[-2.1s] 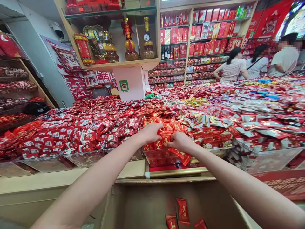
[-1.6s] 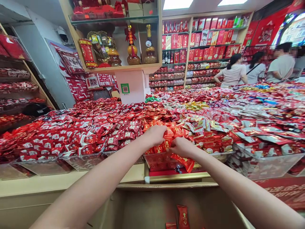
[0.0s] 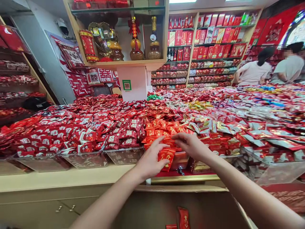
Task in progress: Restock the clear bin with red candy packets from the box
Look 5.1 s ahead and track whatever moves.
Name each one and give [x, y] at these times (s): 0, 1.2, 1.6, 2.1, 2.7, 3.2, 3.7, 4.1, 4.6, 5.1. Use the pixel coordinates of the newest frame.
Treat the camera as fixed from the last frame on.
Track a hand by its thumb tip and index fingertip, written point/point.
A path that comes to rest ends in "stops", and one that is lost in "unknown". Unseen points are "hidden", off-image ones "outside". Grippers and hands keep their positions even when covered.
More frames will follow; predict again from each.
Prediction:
red candy packet with gold lettering: [167, 159] [166, 153] [164, 159] [166, 168] [172, 128] hidden hidden hidden hidden hidden
red candy packet with gold lettering: [162, 155] hidden [159, 154] [151, 163] [142, 163] [143, 167] [165, 176] [180, 162] [181, 146] [180, 146]
left hand: [167, 161]/[171, 149] [165, 156]/[173, 144] [166, 158]/[166, 139] [165, 163]/[158, 155] [153, 156]/[148, 153] [136, 151]/[150, 152] [176, 182]/[172, 165] [173, 175]/[175, 168] [180, 185]/[180, 180] [179, 188]/[182, 183]
right hand: [176, 141]/[171, 140] [171, 137]/[169, 140] [174, 131]/[172, 130] [168, 175]/[166, 173] [170, 124]/[174, 128] [166, 135]/[168, 138] [172, 175]/[171, 183] [188, 161]/[186, 161] [183, 142]/[181, 143] [185, 145]/[182, 144]

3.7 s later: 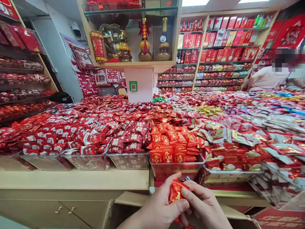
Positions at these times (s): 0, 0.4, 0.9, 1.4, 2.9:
red candy packet with gold lettering: [176, 193] [194, 176] [193, 156] [192, 156] [196, 158]
left hand: [189, 201]/[182, 176] [184, 191]/[185, 180] [193, 204]/[192, 196] [191, 207]/[194, 200] [203, 216]/[196, 191]
right hand: [184, 190]/[181, 200] [202, 175]/[199, 174] [194, 150]/[191, 151] [196, 154]/[192, 152] [205, 221]/[200, 195]

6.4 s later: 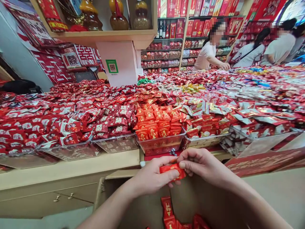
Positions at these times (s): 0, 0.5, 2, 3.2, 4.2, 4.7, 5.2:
red candy packet with gold lettering: [173, 172] [169, 154] [186, 118] [174, 121] [175, 123] hidden hidden
left hand: [181, 172]/[187, 163] [164, 148]/[164, 145] [174, 126]/[172, 127] [162, 128]/[161, 127] [167, 124]/[170, 119] outside/[185, 225] [163, 221]/[168, 208]
right hand: [180, 163]/[181, 167] [181, 162]/[176, 156] [186, 119]/[187, 122] [176, 129]/[172, 118] [182, 130]/[179, 120] unknown

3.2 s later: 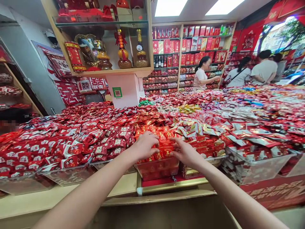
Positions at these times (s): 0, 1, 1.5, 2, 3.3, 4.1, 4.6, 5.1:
red candy packet with gold lettering: hidden hidden hidden hidden [169, 182] [172, 144] stops
left hand: [158, 151]/[158, 151] [162, 148]/[165, 143] outside outside [167, 181]/[163, 173] [166, 147]/[167, 149] [166, 147]/[166, 150] [167, 151]/[167, 151]

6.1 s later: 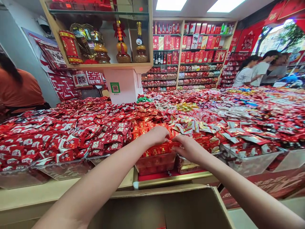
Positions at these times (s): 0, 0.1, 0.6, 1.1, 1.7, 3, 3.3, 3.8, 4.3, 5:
red candy packet with gold lettering: [172, 139] [172, 139] [169, 138] [168, 139] [167, 137] [165, 141] [165, 137] [169, 141] stops
left hand: [167, 141]/[169, 140] [167, 141]/[167, 141] [162, 141]/[163, 142] [161, 143]/[163, 143] [161, 142]/[164, 142] [161, 149]/[161, 150] [164, 137]/[163, 139] [168, 145]/[165, 147] [167, 141]/[167, 142] [160, 143]/[163, 143]
right hand: [175, 147]/[171, 142] [176, 147]/[171, 142] [172, 145]/[170, 143] [172, 145]/[172, 144] [168, 147]/[165, 144] [167, 138]/[162, 140] [169, 137]/[164, 136] [173, 143]/[171, 143] [173, 143]/[171, 145] [173, 146]/[171, 144]

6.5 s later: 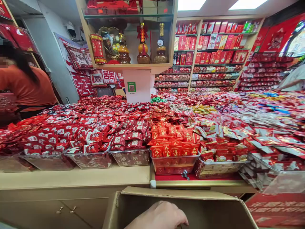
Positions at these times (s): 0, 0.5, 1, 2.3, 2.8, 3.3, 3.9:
red candy packet with gold lettering: hidden hidden [199, 210] [182, 171] [195, 188] [197, 183] [200, 184]

